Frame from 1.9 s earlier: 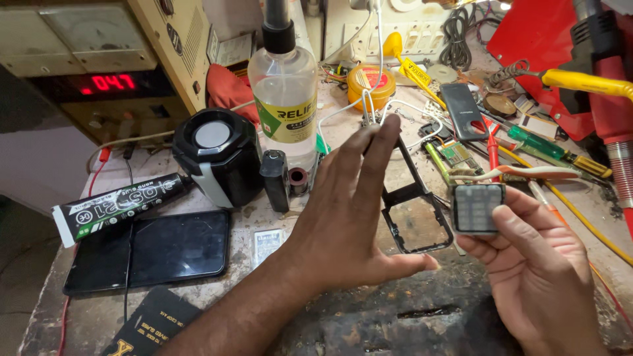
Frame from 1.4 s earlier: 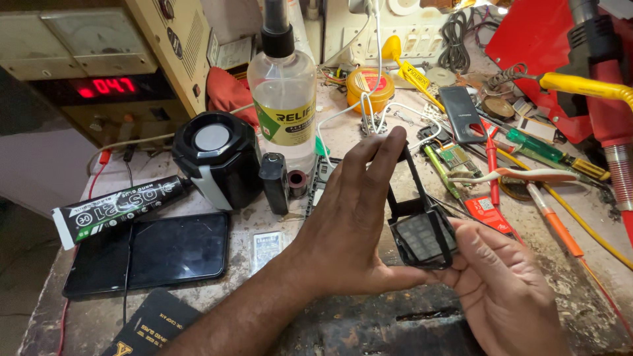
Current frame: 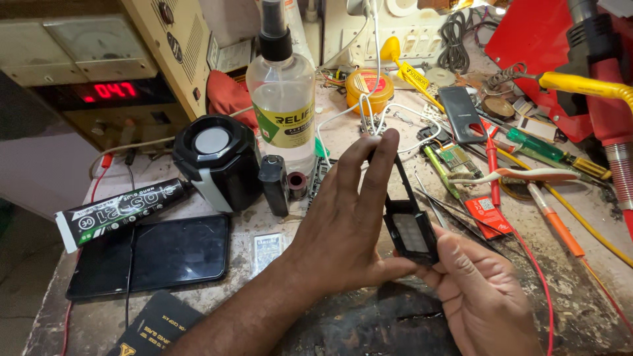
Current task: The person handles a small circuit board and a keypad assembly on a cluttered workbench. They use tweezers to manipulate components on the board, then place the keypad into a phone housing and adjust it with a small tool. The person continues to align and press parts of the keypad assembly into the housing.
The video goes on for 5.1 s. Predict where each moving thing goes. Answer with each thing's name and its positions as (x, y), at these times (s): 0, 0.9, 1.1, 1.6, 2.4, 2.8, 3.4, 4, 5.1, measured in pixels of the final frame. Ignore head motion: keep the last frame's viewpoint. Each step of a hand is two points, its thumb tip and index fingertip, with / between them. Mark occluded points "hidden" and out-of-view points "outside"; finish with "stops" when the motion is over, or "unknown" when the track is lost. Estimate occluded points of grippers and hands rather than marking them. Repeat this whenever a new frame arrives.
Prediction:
black phone front housing: (404, 206) (424, 186) (425, 184) (424, 191) (428, 195) (426, 199) (418, 205) (422, 216) (420, 249)
rubber phone keypad: (411, 233) (429, 216) (430, 216) (429, 222) (430, 226) (431, 229) (417, 231) hidden (429, 217)
left hand: (414, 272)/(387, 135) (411, 216)/(412, 179) (412, 215)/(412, 175) (414, 220)/(408, 177) (406, 207)/(406, 170) (403, 206)/(395, 163) (428, 238)/(435, 216) (434, 234)/(442, 217) (418, 221)/(421, 188)
right hand: (454, 245)/(421, 229) (458, 228)/(430, 220) (470, 219)/(449, 205) (471, 215)/(452, 210) (467, 225)/(452, 215) (469, 224)/(450, 219) (449, 235)/(435, 223) (446, 246)/(451, 217) (454, 245)/(449, 198)

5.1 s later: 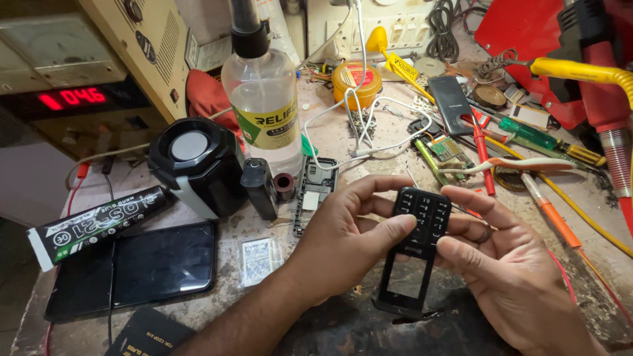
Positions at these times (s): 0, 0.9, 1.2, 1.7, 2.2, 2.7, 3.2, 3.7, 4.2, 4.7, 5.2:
black phone front housing: (412, 249) (408, 253) (412, 260) (415, 272) (414, 252) (411, 253) (406, 257) (406, 243) (416, 229) (423, 223) (405, 222)
rubber phone keypad: (421, 216) (418, 226) (424, 234) (424, 243) (413, 216) (412, 221) (397, 221) (390, 211) (407, 196) (415, 189) (412, 192)
left hand: (409, 222)/(412, 186) (411, 221)/(418, 196) (415, 230)/(426, 207) (431, 242)/(434, 222) (422, 244)/(416, 193) (419, 237)/(416, 202) (411, 220)/(408, 201) (407, 213)/(398, 194) (399, 213)/(394, 173) (385, 194)/(406, 175) (387, 208)/(394, 178)
right hand: (448, 243)/(443, 193) (454, 256)/(445, 203) (467, 234)/(443, 211) (465, 236)/(445, 216) (446, 238)/(433, 206) (441, 244)/(428, 218) (449, 240)/(424, 214) (429, 227)/(417, 205) (433, 210)/(423, 188) (441, 201)/(431, 183) (434, 217)/(429, 187)

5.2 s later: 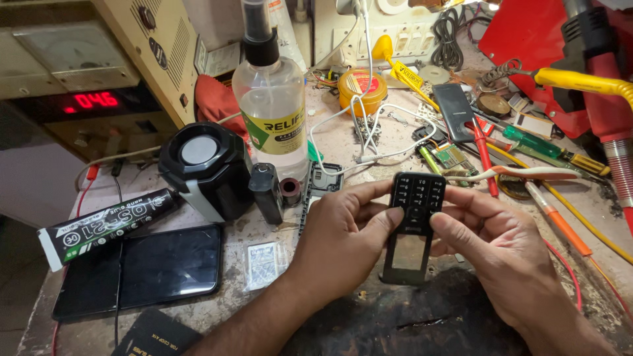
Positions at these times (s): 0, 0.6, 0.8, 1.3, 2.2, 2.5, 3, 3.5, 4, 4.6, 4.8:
black phone front housing: (411, 228) (425, 177) (412, 189) (401, 175) (416, 199) (416, 200) (420, 203) (417, 199) (419, 202) (415, 201) (413, 205)
rubber phone keypad: (418, 199) (457, 191) (444, 203) (416, 201) (420, 227) (421, 228) (424, 231) (421, 230) (426, 232) (422, 229) (420, 232)
left hand: (395, 214)/(401, 185) (377, 173)/(356, 151) (424, 221)/(420, 205) (404, 198)/(414, 191) (397, 213)/(398, 186) (396, 207)/(402, 186) (397, 205)/(399, 183) (397, 205)/(397, 181) (400, 210)/(393, 181) (398, 209)/(386, 176) (398, 217)/(379, 179)
right hand: (440, 223)/(435, 194) (478, 195)/(472, 163) (463, 210)/(453, 181) (413, 247)/(421, 214) (454, 221)/(437, 192) (456, 223)/(443, 189) (455, 225)/(451, 193) (458, 228)/(448, 193) (463, 219)/(453, 189) (460, 221)/(448, 191) (455, 228)/(453, 196)

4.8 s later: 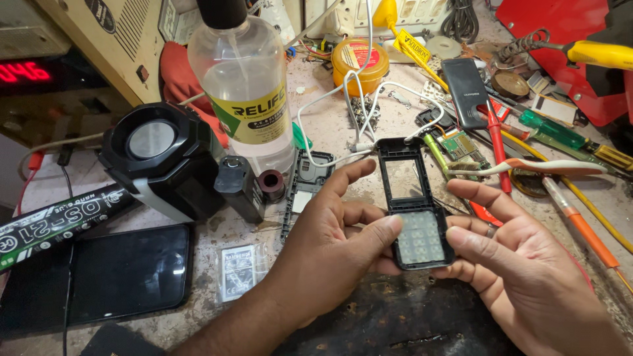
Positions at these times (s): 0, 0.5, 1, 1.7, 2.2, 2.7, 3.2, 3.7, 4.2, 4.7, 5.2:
black phone front housing: (411, 204) (391, 252) (384, 255) (402, 260) (394, 253) (392, 252) (392, 251) (387, 254) (383, 252) (379, 251) (369, 264)
rubber phone keypad: (419, 236) (406, 263) (398, 257) (410, 256) (402, 251) (401, 251) (400, 248) (397, 250) (396, 248) (393, 247) (394, 254)
small orange screwdriver: hidden hidden hidden hidden (523, 99) (531, 96) hidden hidden hidden hidden (444, 194)
white and orange toothbrush: (528, 166) (528, 166) (528, 166) (528, 166) (528, 166) (528, 166) (558, 157) (561, 157) (529, 170) stops
dark phone back cover: (467, 93) (467, 93) (467, 93) (467, 93) (469, 78) (468, 103) stops
left hand: (395, 223)/(373, 173) (399, 320)/(416, 216) (403, 311)/(379, 232) (432, 311)/(412, 203) (407, 288)/(387, 179) (411, 295)/(389, 176) (406, 292)/(382, 175) (405, 294)/(381, 165) (400, 288)/(372, 167) (402, 297)/(374, 165) (393, 200)/(397, 202)
right hand: (459, 232)/(457, 192) (432, 249)/(418, 216) (462, 238)/(454, 218) (547, 132)/(547, 123) (525, 105)/(533, 80) (548, 77)/(549, 56) (459, 180)/(460, 171) (425, 167)/(430, 158) (440, 193)/(447, 187) (434, 213)/(431, 201) (410, 202)/(411, 188)

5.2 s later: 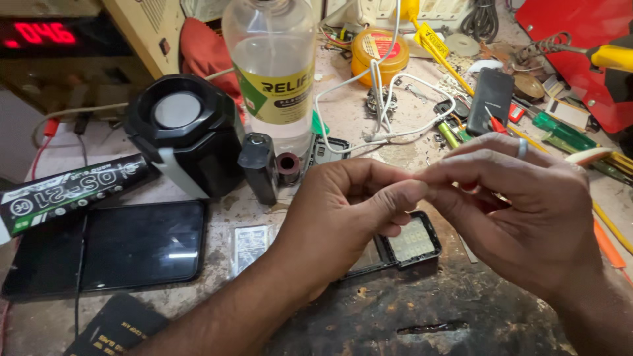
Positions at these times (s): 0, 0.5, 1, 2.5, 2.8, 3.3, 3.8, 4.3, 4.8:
small orange screwdriver: (468, 186) (470, 192) (509, 146) (534, 160) (484, 161) (452, 175) (444, 185) stops
left hand: (416, 189)/(418, 192) (409, 191)/(410, 202) (408, 184)/(410, 196) (431, 213)/(426, 208) (408, 217)/(418, 205) (383, 231)/(407, 216) (376, 227)/(403, 216) (415, 268)/(393, 196) (408, 273)/(382, 187)
right hand: (433, 192)/(434, 178) (429, 206)/(429, 191) (592, 136)/(547, 123) (478, 190)/(504, 150) (451, 184)/(524, 111) (433, 200)/(493, 137) (432, 211)/(478, 151) (423, 212)/(478, 144) (431, 201)/(478, 145)

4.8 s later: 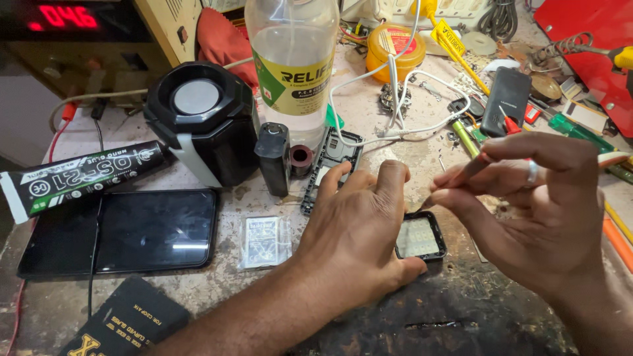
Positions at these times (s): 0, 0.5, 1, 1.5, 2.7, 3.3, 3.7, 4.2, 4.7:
black phone front housing: (405, 238) (406, 238) (409, 240) (410, 241) (410, 241) (413, 234) (436, 199) (447, 194) (453, 199)
rubber phone keypad: (418, 236) (418, 236) (419, 238) (420, 239) (420, 238) (421, 232) (455, 192) (468, 181) (474, 189)
small orange screwdriver: (460, 177) (462, 178) (461, 180) (457, 176) (457, 182) (529, 138) (564, 140) (503, 158) (505, 162)
left hand: (420, 268)/(398, 181) (422, 267)/(398, 182) (421, 271)/(399, 183) (422, 271)/(401, 191) (422, 268)/(403, 178) (422, 263)/(411, 165) (458, 238)/(426, 131) (475, 232)/(443, 171) (474, 241)/(447, 183)
right hand: (448, 197)/(500, 141) (448, 189)/(514, 144) (441, 198)/(510, 143) (443, 204)/(492, 147) (432, 204)/(499, 151) (485, 157)/(597, 88) (560, 159)/(597, 80) (492, 197)/(472, 167) (485, 205)/(471, 174)

